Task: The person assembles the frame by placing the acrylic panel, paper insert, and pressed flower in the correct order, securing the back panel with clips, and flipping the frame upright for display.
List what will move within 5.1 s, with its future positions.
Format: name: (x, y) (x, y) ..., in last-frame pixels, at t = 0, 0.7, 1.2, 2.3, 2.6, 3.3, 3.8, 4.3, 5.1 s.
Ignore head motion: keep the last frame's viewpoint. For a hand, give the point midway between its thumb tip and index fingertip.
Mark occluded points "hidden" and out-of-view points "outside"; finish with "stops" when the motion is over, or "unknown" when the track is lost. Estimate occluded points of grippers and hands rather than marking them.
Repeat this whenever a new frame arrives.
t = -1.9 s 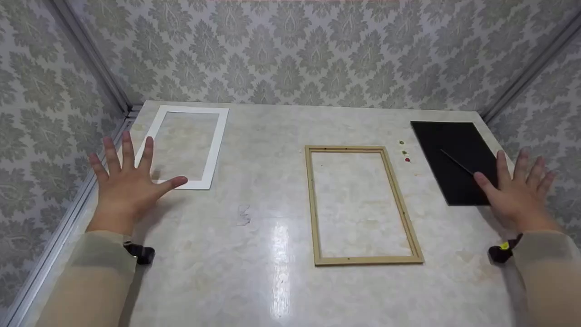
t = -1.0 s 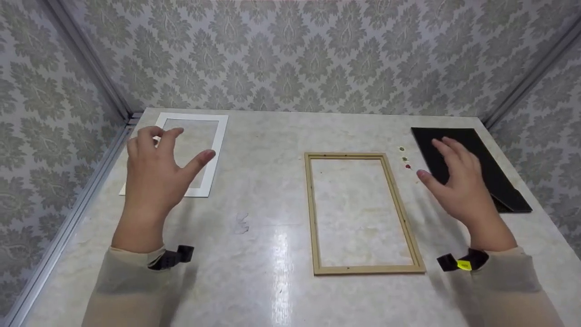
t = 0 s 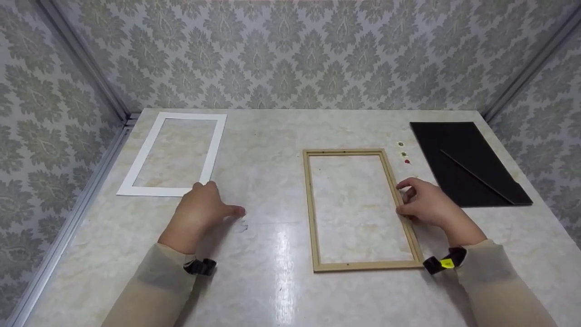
wooden picture frame: (356, 206) (356, 206) (356, 206) (348, 200) (348, 200) (334, 191) (326, 188) (322, 184) (321, 184)
clear acrylic panel: (251, 181) (252, 180) (252, 179) (238, 165) (237, 158) (255, 154) (294, 166) (318, 177) (322, 181)
left hand: (226, 204) (230, 199) (232, 204) (197, 171) (197, 163) (216, 158) (250, 172) (272, 182) (283, 193)
right hand: (389, 197) (390, 196) (390, 197) (386, 203) (386, 204) (375, 203) (367, 203) (363, 201) (362, 201)

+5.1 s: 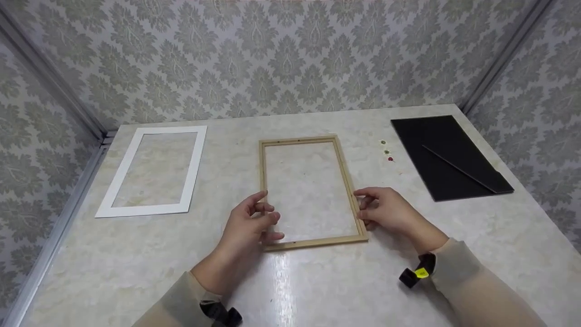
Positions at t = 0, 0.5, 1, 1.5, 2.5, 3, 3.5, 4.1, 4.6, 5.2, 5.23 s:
white paper mat insert: (157, 169) (157, 169) (157, 169) (157, 169) (157, 169) (158, 168) (157, 169) (188, 171) (207, 170) (214, 166) (214, 166)
left hand: (268, 202) (267, 201) (263, 203) (262, 207) (193, 180) (116, 196) (117, 200) (147, 195) (159, 189) (165, 182) (165, 181)

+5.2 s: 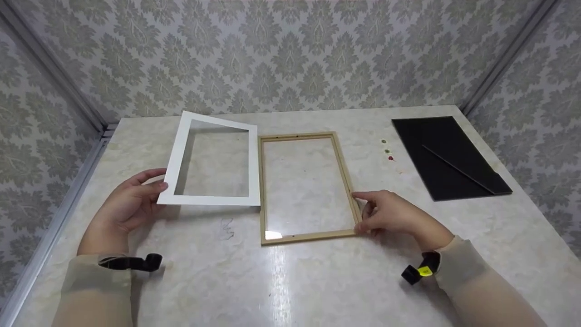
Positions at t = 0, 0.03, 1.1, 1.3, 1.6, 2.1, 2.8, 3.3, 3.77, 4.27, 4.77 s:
white paper mat insert: (215, 161) (215, 160) (276, 158) (285, 167) (294, 177) (304, 179) stops
left hand: (166, 175) (166, 175) (228, 180) (238, 186) (250, 194) (258, 203) (257, 206) (258, 212) stops
right hand: (348, 209) (348, 210) (347, 210) (347, 210) (348, 210) (347, 210) (348, 211) (344, 209) (386, 167) (405, 158) (399, 168)

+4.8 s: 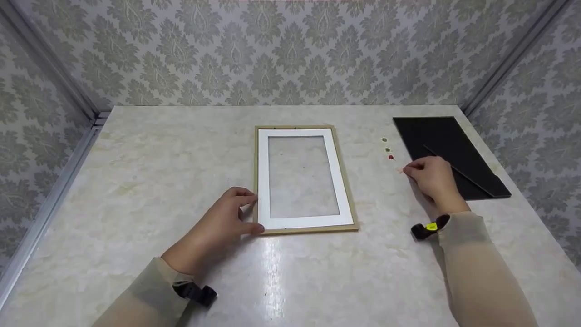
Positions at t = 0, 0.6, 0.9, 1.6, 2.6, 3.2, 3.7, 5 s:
pale orange pressed flower: (400, 172) (400, 171) (401, 169) (390, 163) (311, 164) stops
right hand: (399, 167) (399, 168) (400, 165) (386, 160) (310, 156) (369, 151) (396, 156) (390, 157)

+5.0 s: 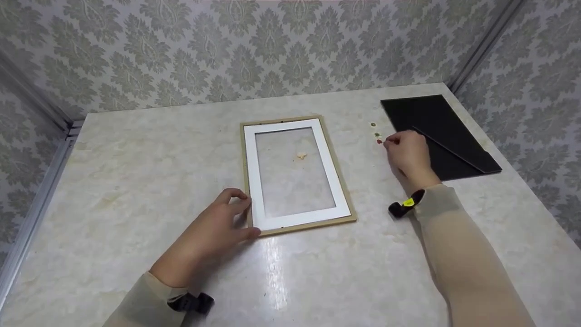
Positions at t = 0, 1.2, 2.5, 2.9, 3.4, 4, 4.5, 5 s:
red pressed flower: (379, 142) (379, 141) (314, 176) (307, 182) stops
right hand: (380, 141) (380, 142) (316, 177) (309, 177) (364, 131) (372, 115) (378, 131) (376, 134)

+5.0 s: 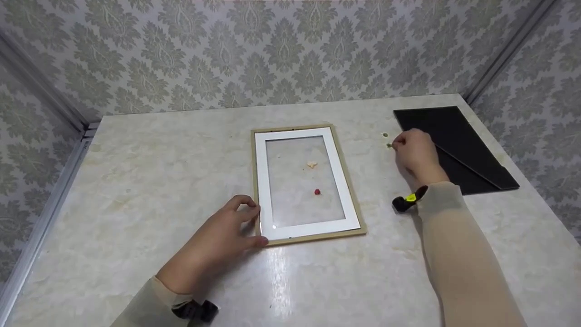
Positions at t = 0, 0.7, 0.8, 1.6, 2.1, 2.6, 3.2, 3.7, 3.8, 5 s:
white pressed flower with green center: (389, 145) (389, 145) (389, 145) (388, 144) (384, 140) (344, 142) (292, 171) (289, 175) stops
right hand: (388, 144) (391, 143) (390, 140) (386, 140) (382, 135) (340, 139) (286, 162) (296, 153) (306, 144) (381, 132)

